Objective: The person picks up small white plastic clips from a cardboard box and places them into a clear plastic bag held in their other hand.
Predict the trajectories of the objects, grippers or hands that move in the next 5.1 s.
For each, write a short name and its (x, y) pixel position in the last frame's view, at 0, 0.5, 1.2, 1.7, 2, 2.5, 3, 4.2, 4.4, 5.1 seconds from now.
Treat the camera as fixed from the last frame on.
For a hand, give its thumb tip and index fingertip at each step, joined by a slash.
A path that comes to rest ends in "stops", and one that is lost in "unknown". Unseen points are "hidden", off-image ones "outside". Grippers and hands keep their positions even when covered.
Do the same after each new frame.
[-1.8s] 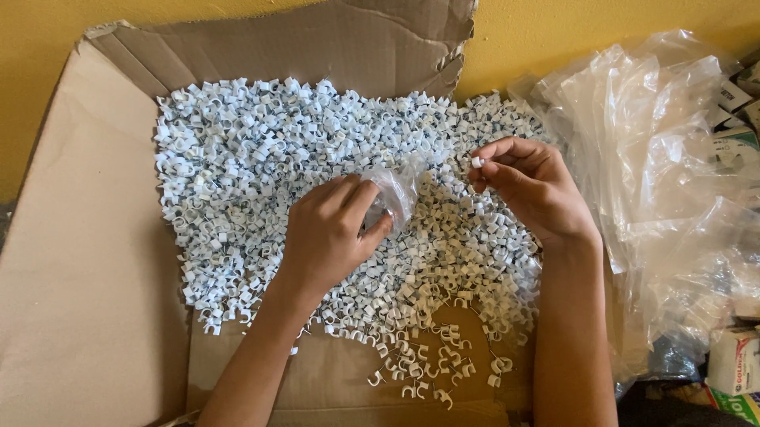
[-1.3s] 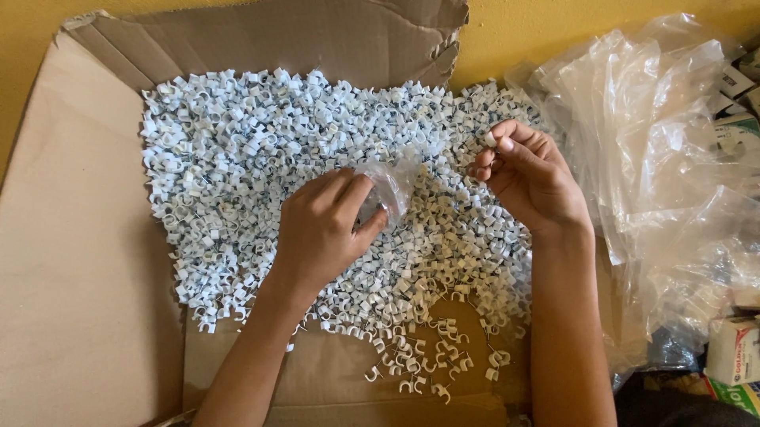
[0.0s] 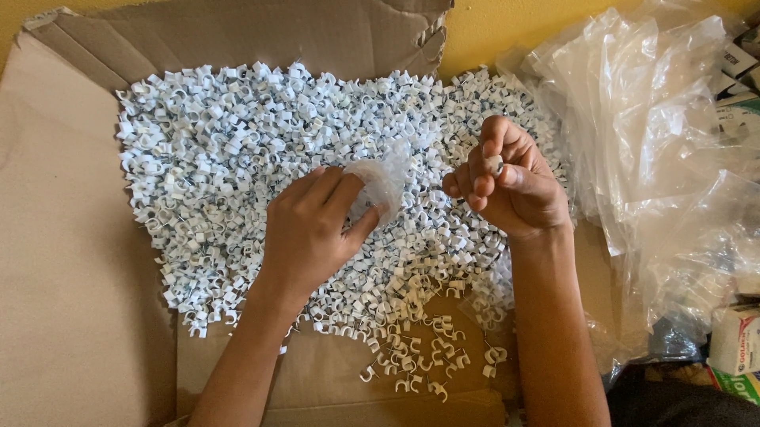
small clear plastic bag: (380, 184) (369, 178) (360, 172) (366, 191) (375, 210) (365, 197) (378, 201) stops
left hand: (382, 206)/(363, 189) (384, 200)/(359, 186) (377, 195)/(351, 179) (353, 186)/(365, 178) (365, 205)/(390, 199) (339, 193)/(359, 188) (376, 206)/(371, 192) (357, 201)/(381, 190) stops
right hand: (502, 176)/(491, 154) (376, 209)/(366, 204) (381, 195)/(369, 192) (366, 196)/(363, 167) (385, 166)/(377, 152) (494, 127)/(489, 122) (481, 151)/(484, 135) (499, 119)/(486, 113) (487, 123)/(478, 115) (482, 149)/(480, 146)

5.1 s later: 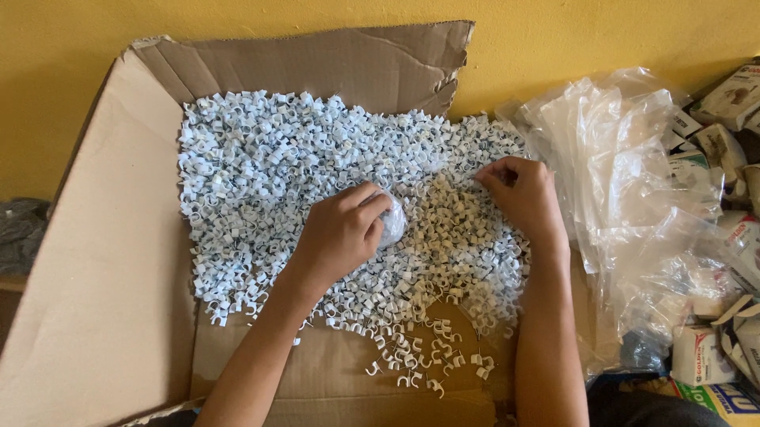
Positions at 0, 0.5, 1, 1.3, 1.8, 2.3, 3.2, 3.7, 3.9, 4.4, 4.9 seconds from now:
white plastic clip: (477, 180) (492, 169) (484, 178) (447, 201) hidden hidden hidden hidden hidden hidden hidden
white plastic clip: hidden hidden hidden hidden hidden hidden hidden (482, 178) (463, 178) (455, 187) hidden
left hand: (374, 213)/(392, 206) (373, 213)/(390, 207) (379, 214)/(392, 208) (382, 213)/(394, 209) (399, 222)/(390, 214) (402, 217)/(389, 201) (392, 224)/(387, 202) stops
right hand: (478, 181)/(477, 179) (497, 165)/(490, 163) (490, 168)/(479, 166) (451, 193)/(444, 193) (379, 216)/(381, 204) (393, 189)/(392, 185) (483, 185)/(487, 177) (486, 185)/(483, 170) (471, 181)/(466, 160) (466, 191)/(470, 155) (446, 192)/(453, 174)

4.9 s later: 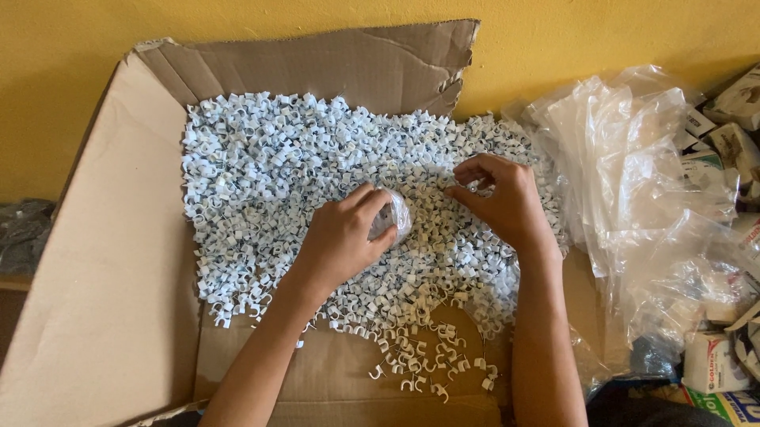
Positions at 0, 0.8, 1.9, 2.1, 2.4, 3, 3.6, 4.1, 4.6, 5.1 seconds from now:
right hand: (448, 192)/(456, 174) (444, 198)/(447, 185) (449, 186)/(451, 175) (447, 183)/(446, 168) (452, 180)/(448, 178) (456, 184)/(445, 189) (461, 189)/(466, 181) (466, 188)/(464, 182) (472, 173)/(473, 153) (472, 172)/(473, 154)

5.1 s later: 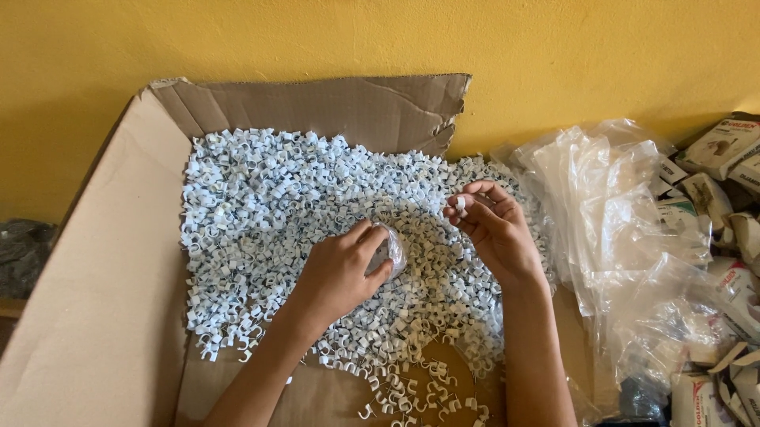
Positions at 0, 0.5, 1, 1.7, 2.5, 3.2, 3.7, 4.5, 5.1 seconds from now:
right hand: (466, 205)/(466, 188) (458, 219)/(457, 208) (457, 224)/(459, 208) (464, 214)/(464, 193) (449, 226)/(457, 213) (463, 215)/(465, 204) (464, 213)/(460, 211) (441, 231)/(433, 216) (454, 213)/(458, 207)

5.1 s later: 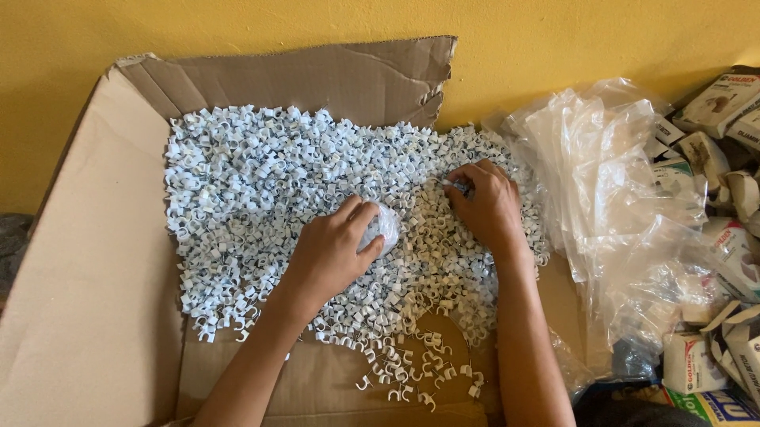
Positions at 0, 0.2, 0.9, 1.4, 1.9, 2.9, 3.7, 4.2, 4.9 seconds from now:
white plastic clip: hidden hidden hidden hidden hidden hidden hidden (469, 163) (461, 181)
right hand: (447, 188)/(451, 182) (443, 186)/(452, 181) (436, 197)/(435, 192) (458, 196)/(454, 188) (451, 196)/(451, 190) (457, 191)/(451, 183) (452, 188)/(451, 186) (478, 161)/(472, 156) (472, 176)/(464, 173)

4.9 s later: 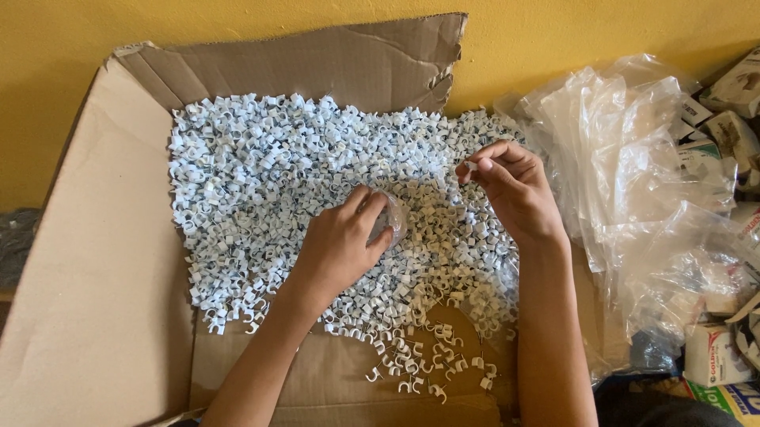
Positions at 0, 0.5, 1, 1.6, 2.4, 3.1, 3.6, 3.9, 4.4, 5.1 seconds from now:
small clear plastic bag: (389, 218) (390, 219) (384, 226) (385, 217) (385, 214) (364, 196) (365, 195) (366, 193) (371, 195) (399, 204)
white plastic clip: (470, 167) (451, 186) hidden hidden hidden hidden hidden hidden hidden hidden
left hand: (393, 231)/(384, 206) (396, 231)/(385, 206) (402, 229)/(385, 211) (397, 228)/(386, 204) (392, 226)/(379, 203) (367, 196)/(352, 180) (367, 193)/(350, 180) (365, 194)/(349, 181) (381, 195)/(360, 180) (407, 212)/(393, 192)
right hand: (482, 162)/(473, 158) (457, 191)/(455, 181) (384, 218)/(382, 209) (514, 179)/(503, 166) (395, 409)/(363, 356) (378, 324)/(396, 318) (338, 372)/(331, 365) (340, 353)/(310, 332) (469, 237)/(464, 231) (508, 220)/(516, 211)

